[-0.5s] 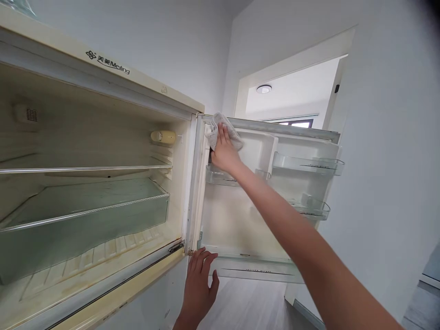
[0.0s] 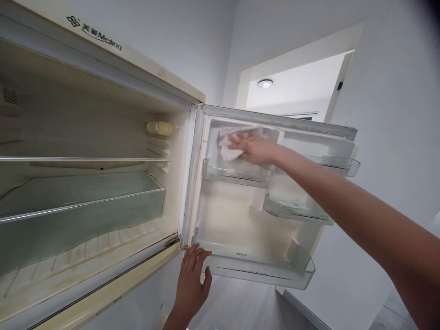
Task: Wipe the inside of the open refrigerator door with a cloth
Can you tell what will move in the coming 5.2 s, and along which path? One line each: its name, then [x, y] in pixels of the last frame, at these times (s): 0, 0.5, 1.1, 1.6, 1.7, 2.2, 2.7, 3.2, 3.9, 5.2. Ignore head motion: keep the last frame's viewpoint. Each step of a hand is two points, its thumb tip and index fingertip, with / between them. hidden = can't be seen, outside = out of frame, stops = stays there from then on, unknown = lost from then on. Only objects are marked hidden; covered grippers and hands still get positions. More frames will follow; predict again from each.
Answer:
light grey cloth: [235, 143] [240, 153] [214, 162] [237, 165] [240, 165] [235, 166] [215, 152] [232, 175] [252, 227] [237, 188]
right hand: [237, 157]/[226, 149] [245, 157]/[237, 149] [211, 156]/[210, 162] [234, 166]/[245, 171] [236, 165]/[247, 170] [234, 165]/[247, 171] [219, 154]/[216, 152] [241, 184]/[217, 173] [272, 217]/[269, 216] [246, 185]/[252, 182]

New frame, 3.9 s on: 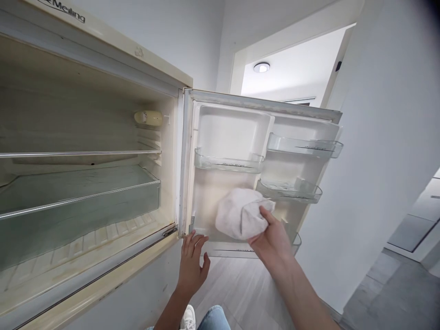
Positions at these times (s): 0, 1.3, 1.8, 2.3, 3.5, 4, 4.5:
light grey cloth: [243, 214] [228, 176] [314, 183] [278, 113] [289, 138] [295, 137] hidden
right hand: [262, 203]/[259, 202] [237, 174]/[243, 169] [323, 187]/[336, 177] [276, 122]/[275, 119] [296, 132]/[305, 139] [298, 132]/[316, 140] unknown

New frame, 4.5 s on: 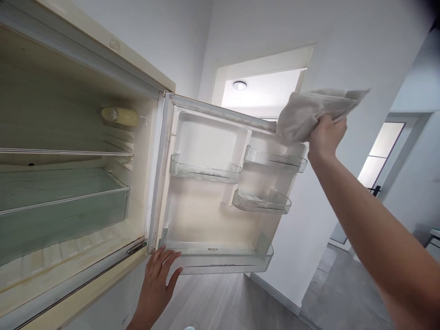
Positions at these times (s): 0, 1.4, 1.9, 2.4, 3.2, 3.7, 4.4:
light grey cloth: hidden [266, 148] [347, 135] [319, 152] [305, 166] [263, 161] [301, 176]

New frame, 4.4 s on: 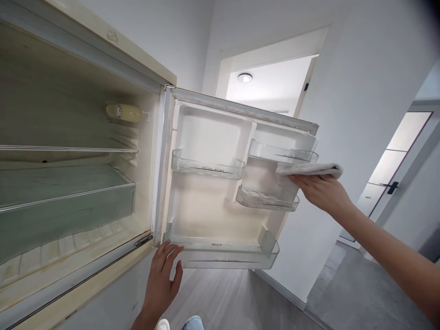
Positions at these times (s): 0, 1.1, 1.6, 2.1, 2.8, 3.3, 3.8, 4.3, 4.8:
light grey cloth: [309, 171] [256, 179] [253, 189] [264, 186] [259, 183] [273, 189] [272, 175] [276, 174] [283, 176]
right hand: [305, 185]/[285, 175] [252, 174]/[244, 167] [252, 187]/[246, 191] [270, 176]/[269, 180] [264, 180]/[252, 180] [276, 172]/[275, 175] [285, 167]/[290, 163] [284, 168]/[295, 166] [291, 169]/[301, 168]

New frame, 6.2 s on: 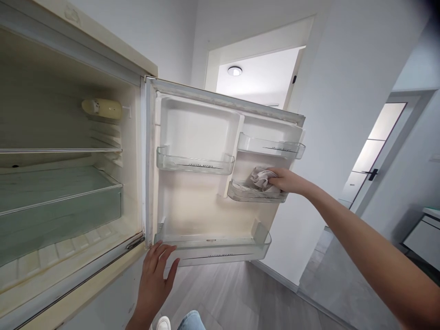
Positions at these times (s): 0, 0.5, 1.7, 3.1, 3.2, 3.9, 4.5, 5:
light grey cloth: [263, 181] [245, 183] [332, 184] [281, 192] [282, 200] [246, 202] [239, 202] [211, 206]
right hand: [271, 181]/[261, 180] [248, 185]/[243, 184] [333, 187]/[332, 187] [281, 208]/[293, 194] [275, 207]/[284, 198] [248, 203]/[250, 200] [234, 197]/[236, 195] [197, 215]/[199, 205]

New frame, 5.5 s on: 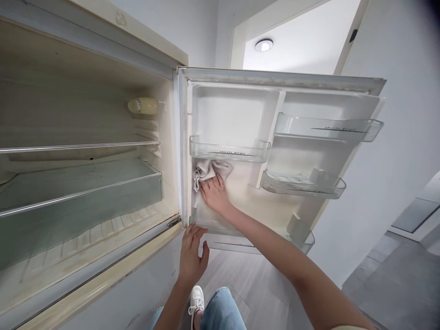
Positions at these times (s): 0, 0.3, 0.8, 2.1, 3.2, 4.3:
light grey cloth: [210, 172] [204, 198] [230, 172] [204, 186] [204, 211] [262, 219]
right hand: [200, 189]/[198, 178] [206, 210]/[203, 208] [225, 182]/[224, 172] [206, 201]/[201, 193] [212, 222]/[210, 221] [272, 224]/[267, 227]

